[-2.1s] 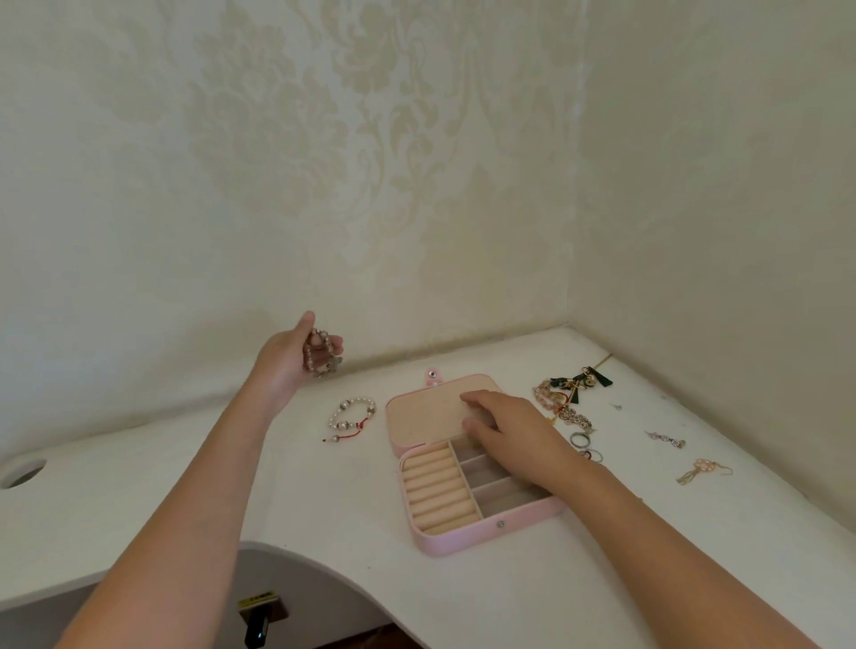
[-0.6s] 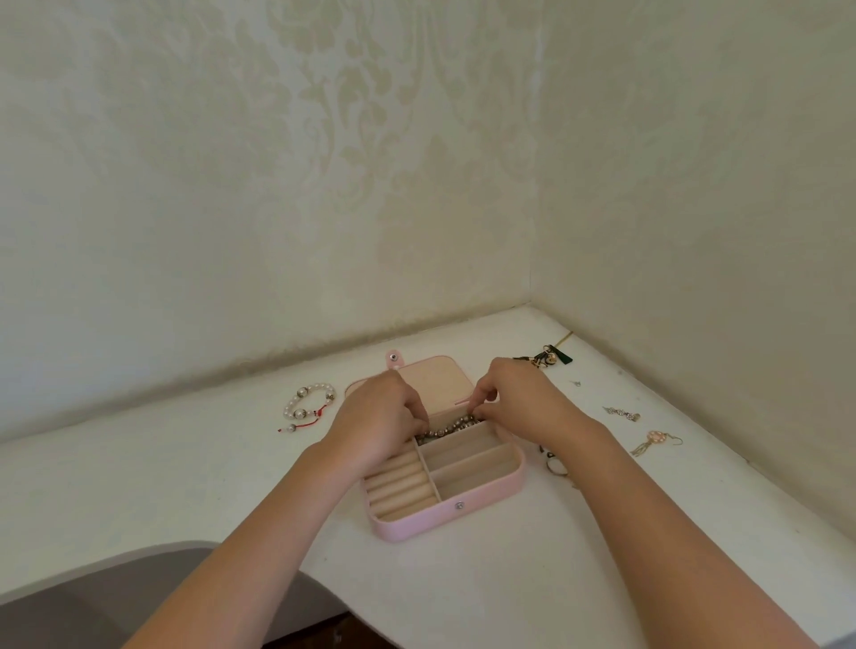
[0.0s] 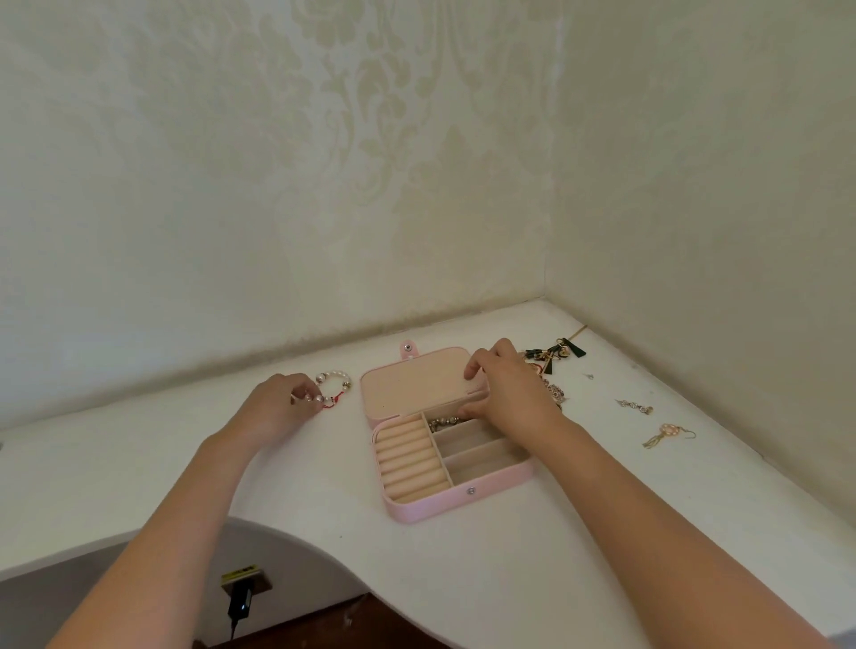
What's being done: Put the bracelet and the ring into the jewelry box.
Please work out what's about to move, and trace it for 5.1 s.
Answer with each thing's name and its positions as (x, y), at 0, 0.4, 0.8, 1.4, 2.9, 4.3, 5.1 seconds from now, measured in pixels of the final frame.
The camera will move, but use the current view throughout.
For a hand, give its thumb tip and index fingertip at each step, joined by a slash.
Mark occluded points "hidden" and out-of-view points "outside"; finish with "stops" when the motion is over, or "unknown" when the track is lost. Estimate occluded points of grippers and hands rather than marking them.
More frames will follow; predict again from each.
pearl bracelet with red cord: (330, 389) (387, 341) (457, 389) (473, 440) (492, 461) stops
pale pink bead bracelet: (526, 365) (526, 365) (526, 365) (526, 365) (526, 365) (525, 323) (506, 368)
left hand: (321, 402)/(319, 402) (367, 322)/(370, 325) (467, 346)/(461, 331) (465, 431)/(462, 416) (483, 440)/(479, 443) (517, 300)/(527, 318) (490, 364)/(493, 367)
right hand: (455, 407)/(466, 374) (457, 353)/(456, 339) (454, 371)/(462, 362) (493, 434)/(494, 428) (519, 460)/(522, 464) (566, 342)/(549, 322) (519, 358)/(515, 350)

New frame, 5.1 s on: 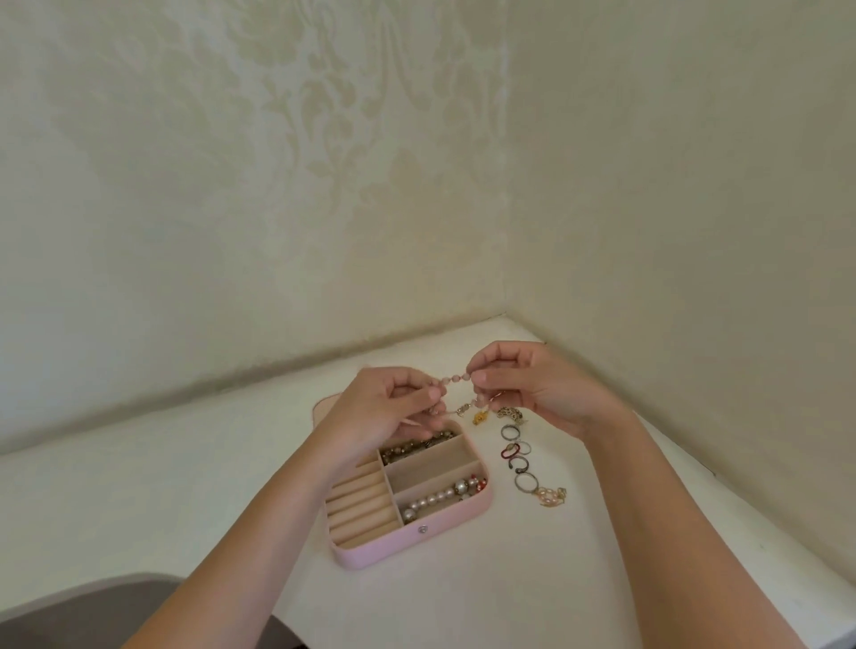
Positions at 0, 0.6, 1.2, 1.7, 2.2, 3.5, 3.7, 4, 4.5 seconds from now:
pale pink bead bracelet: (459, 395) (434, 467) stops
silver chain bracelet: (510, 413) (510, 413) (510, 413) (512, 407) (517, 418) (510, 415) (512, 403) (518, 372) (471, 351)
short gold chain earring: hidden hidden (585, 403) (584, 415) (582, 428) (569, 428) stops
left hand: (441, 392)/(446, 395) (427, 459)/(414, 481) (447, 425)/(441, 432) (512, 411)/(522, 399) (515, 414)/(509, 410) (501, 408)/(499, 404) (517, 389)/(510, 389) (520, 348)/(516, 354) (445, 322)/(444, 344)
right hand: (470, 385)/(467, 377) (442, 460)/(441, 453) (582, 400)/(583, 393) (569, 416)/(571, 407) (594, 447)/(591, 436) (580, 404)/(579, 405) (548, 391)/(542, 383) (515, 371)/(508, 373) (504, 356)/(502, 366)

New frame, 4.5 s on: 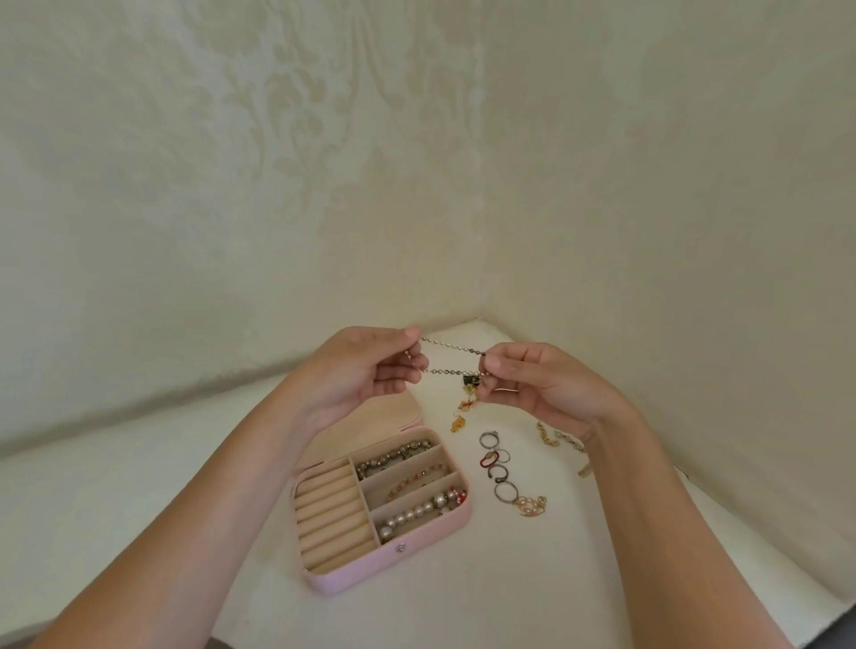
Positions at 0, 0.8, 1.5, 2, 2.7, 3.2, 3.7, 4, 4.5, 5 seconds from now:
silver chain bracelet: (449, 360) (414, 478) (412, 485) stops
red string and gold bracelet: (468, 400) (468, 400) (468, 400) (468, 400) (472, 394) (462, 401) (461, 363) (430, 373) (425, 392) (413, 401)
left hand: (422, 331)/(421, 354) (382, 487)/(367, 508) (432, 380)/(413, 392) (468, 386)/(465, 368) (460, 399)/(469, 397) (450, 401)/(464, 392) (435, 340)/(446, 354) (394, 362)/(402, 365) (416, 377)/(420, 384) (394, 347)/(411, 375)
right hand: (483, 365)/(481, 375) (431, 469)/(442, 463) (527, 394)/(525, 378) (540, 392)/(521, 374) (515, 396)/(491, 378) (470, 399)/(470, 398) (477, 345)/(471, 345) (462, 376)/(438, 355) (402, 402)/(392, 390) (392, 389)/(395, 368)

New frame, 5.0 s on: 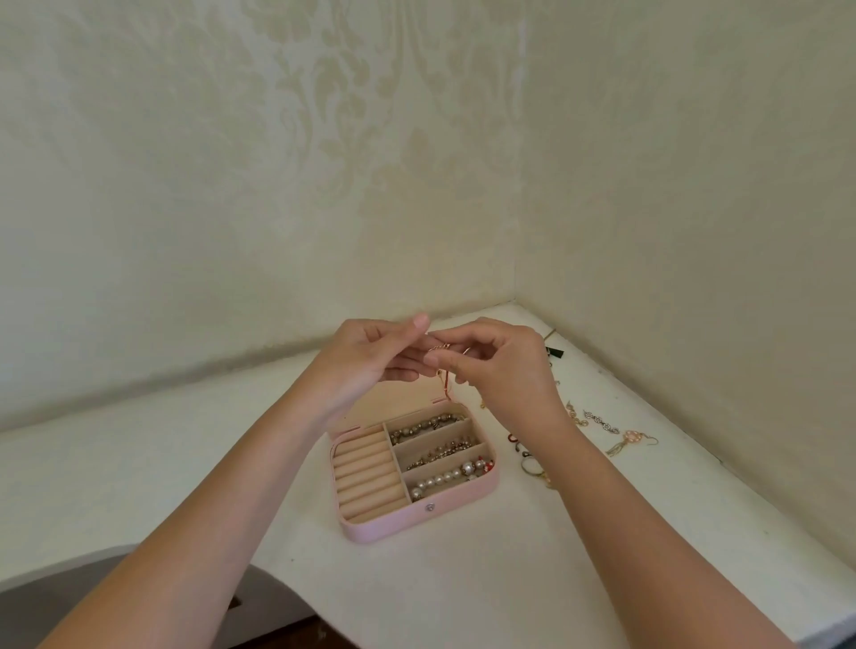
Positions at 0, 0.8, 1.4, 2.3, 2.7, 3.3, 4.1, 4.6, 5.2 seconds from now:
red string and gold bracelet: (445, 367) (433, 442) (443, 450) stops
large thin metal ring: (532, 466) (532, 466) (532, 466) (532, 466) (532, 466) (531, 470) (385, 417) (361, 410) (366, 424)
left hand: (429, 317)/(444, 346) (419, 441)/(421, 449) (428, 454)/(422, 455) (352, 398)/(343, 392) (341, 408)/(336, 395) (340, 415)/(338, 401) (374, 424)/(378, 410) (355, 414)/(355, 409) (371, 422)/(367, 422)
right hand: (425, 358)/(429, 338) (447, 430)/(452, 424) (457, 440)/(460, 435) (459, 409)/(469, 416) (512, 426)/(513, 429) (528, 482)/(533, 484) (387, 417)/(373, 431) (363, 408)/(363, 414) (382, 410)/(384, 416)

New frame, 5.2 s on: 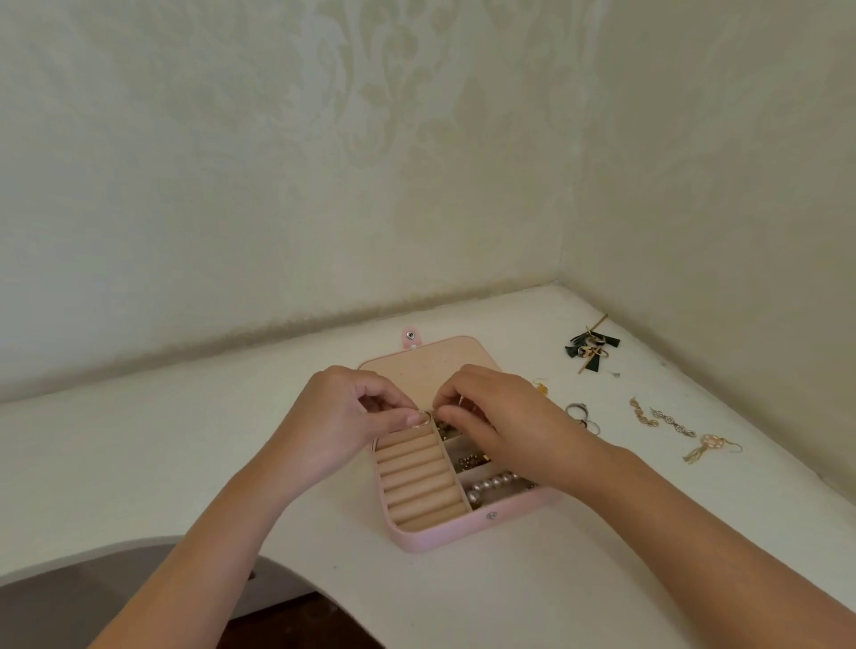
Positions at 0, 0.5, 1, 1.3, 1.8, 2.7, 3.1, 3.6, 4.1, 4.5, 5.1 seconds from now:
silver band ring: (576, 412) (576, 412) (576, 412) (578, 413) (581, 416) (433, 424) (394, 426) (396, 454) stops
left hand: (424, 416)/(421, 416) (422, 433)/(420, 435) (429, 425)/(408, 431) (425, 421)/(405, 428) (406, 396)/(413, 412) (443, 437)/(427, 419) (401, 428)/(413, 416) (403, 447)/(411, 441) (399, 450)/(404, 445) (401, 443)/(409, 443) (412, 447)/(406, 448)
right hand: (436, 402)/(436, 408) (463, 409)/(443, 419) (462, 412)/(445, 424) (528, 365)/(512, 369) (579, 411)/(578, 409) (439, 428)/(431, 412) (440, 424)/(435, 413) (459, 425)/(443, 430) stops

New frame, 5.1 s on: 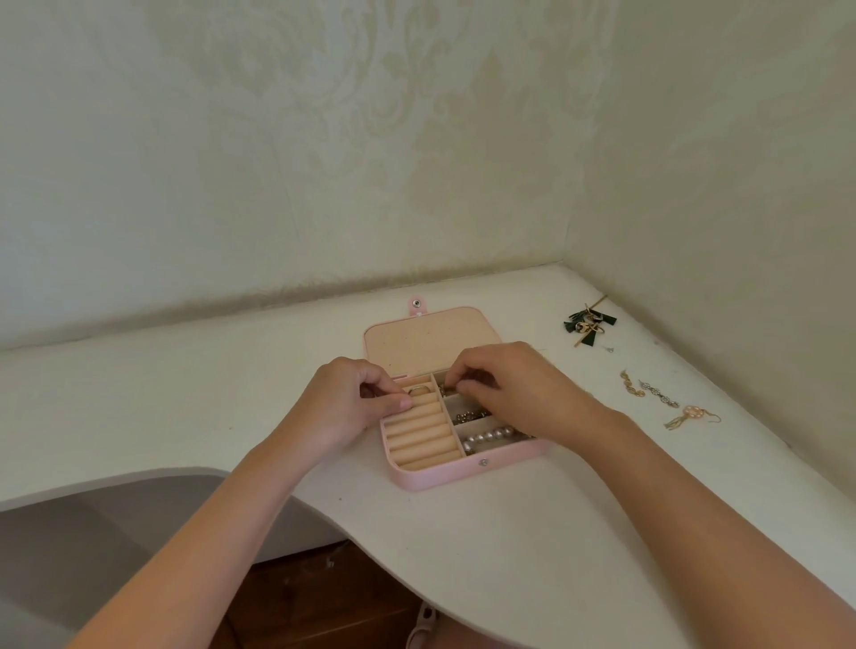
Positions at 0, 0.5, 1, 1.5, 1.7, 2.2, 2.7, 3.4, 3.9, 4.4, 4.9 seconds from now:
dark open ring: hidden (572, 406) (536, 367) (447, 377) (438, 391) (430, 404) (424, 410) (427, 411) (438, 411) (438, 411) hidden
small thin silver ring: (586, 397) (586, 397) (586, 397) (586, 397) (586, 397) (586, 397) (586, 397) (586, 397) (585, 396) (585, 394) (582, 343)
left hand: (413, 401)/(408, 402) (423, 371)/(432, 373) (423, 368)/(433, 353) (449, 384)/(441, 377) (409, 392)/(412, 387) (405, 396)/(408, 397) (397, 401)/(400, 400) (420, 412)/(427, 402) (428, 418)/(440, 411) (426, 416)/(441, 402) (440, 413)/(445, 407)
right hand: (461, 382)/(446, 386) (571, 424)/(574, 410) (532, 373)/(545, 377) (453, 387)/(447, 381) (442, 393)/(433, 385) (431, 405)/(425, 399) (427, 411)/(419, 402) (426, 414)/(419, 409) (585, 407)/(581, 386) (588, 407)/(589, 392) (593, 342)/(584, 348)

